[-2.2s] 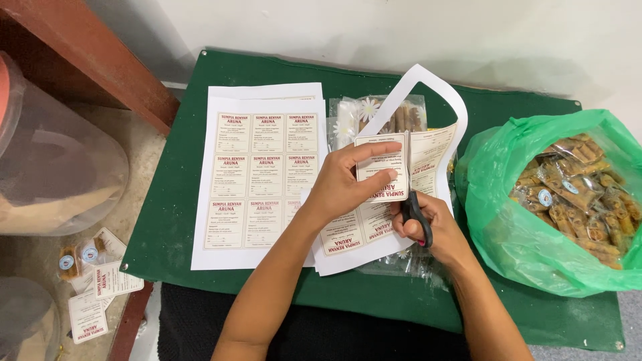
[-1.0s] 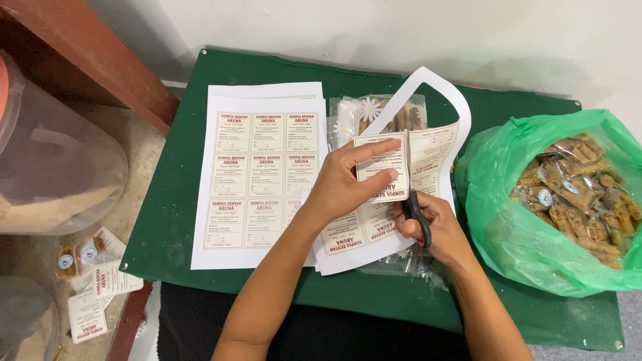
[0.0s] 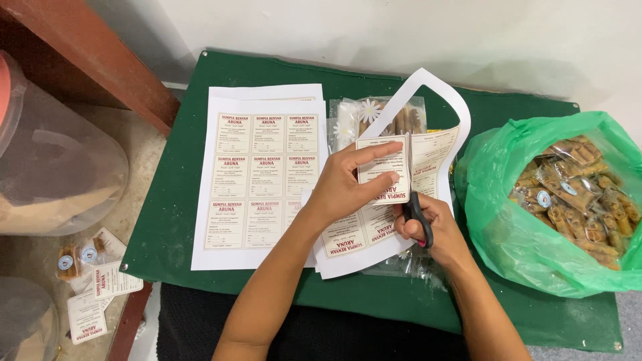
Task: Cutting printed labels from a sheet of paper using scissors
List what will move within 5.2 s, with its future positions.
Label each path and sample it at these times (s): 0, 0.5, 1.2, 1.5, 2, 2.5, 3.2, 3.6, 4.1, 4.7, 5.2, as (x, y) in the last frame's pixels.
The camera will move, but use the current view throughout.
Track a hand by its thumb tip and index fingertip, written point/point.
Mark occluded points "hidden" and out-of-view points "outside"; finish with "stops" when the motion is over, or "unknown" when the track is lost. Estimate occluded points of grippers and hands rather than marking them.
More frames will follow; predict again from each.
left hand: (395, 178)/(400, 143) (394, 178)/(401, 143) (394, 179)/(402, 144) (396, 179)/(403, 143) (396, 178)/(404, 143) (398, 182)/(405, 145) (399, 183)/(407, 146) (399, 183)/(406, 145) (401, 185)/(408, 148) stops

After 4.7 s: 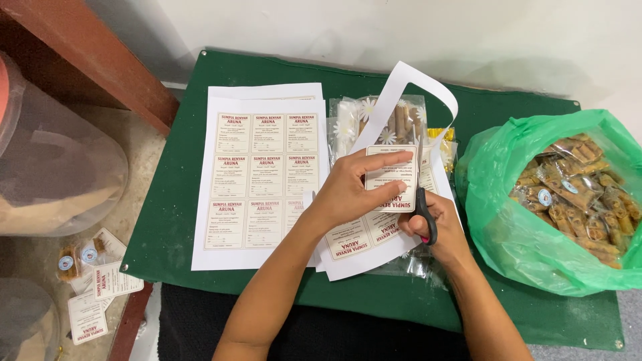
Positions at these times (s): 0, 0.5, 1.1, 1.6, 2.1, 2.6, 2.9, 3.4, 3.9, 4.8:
single printed label: (390, 178) (390, 179) (389, 179) (389, 181) (388, 182) (390, 184) (389, 183) (384, 181) (376, 169) (369, 157)
left hand: (402, 186)/(411, 149) (402, 187)/(411, 150) (397, 179)/(408, 156) (396, 179)/(408, 159) (396, 180)/(408, 159) (395, 183)/(408, 162) (393, 182)/(407, 162) (387, 181)/(402, 162) (374, 172)/(389, 156) (372, 158)/(371, 116)

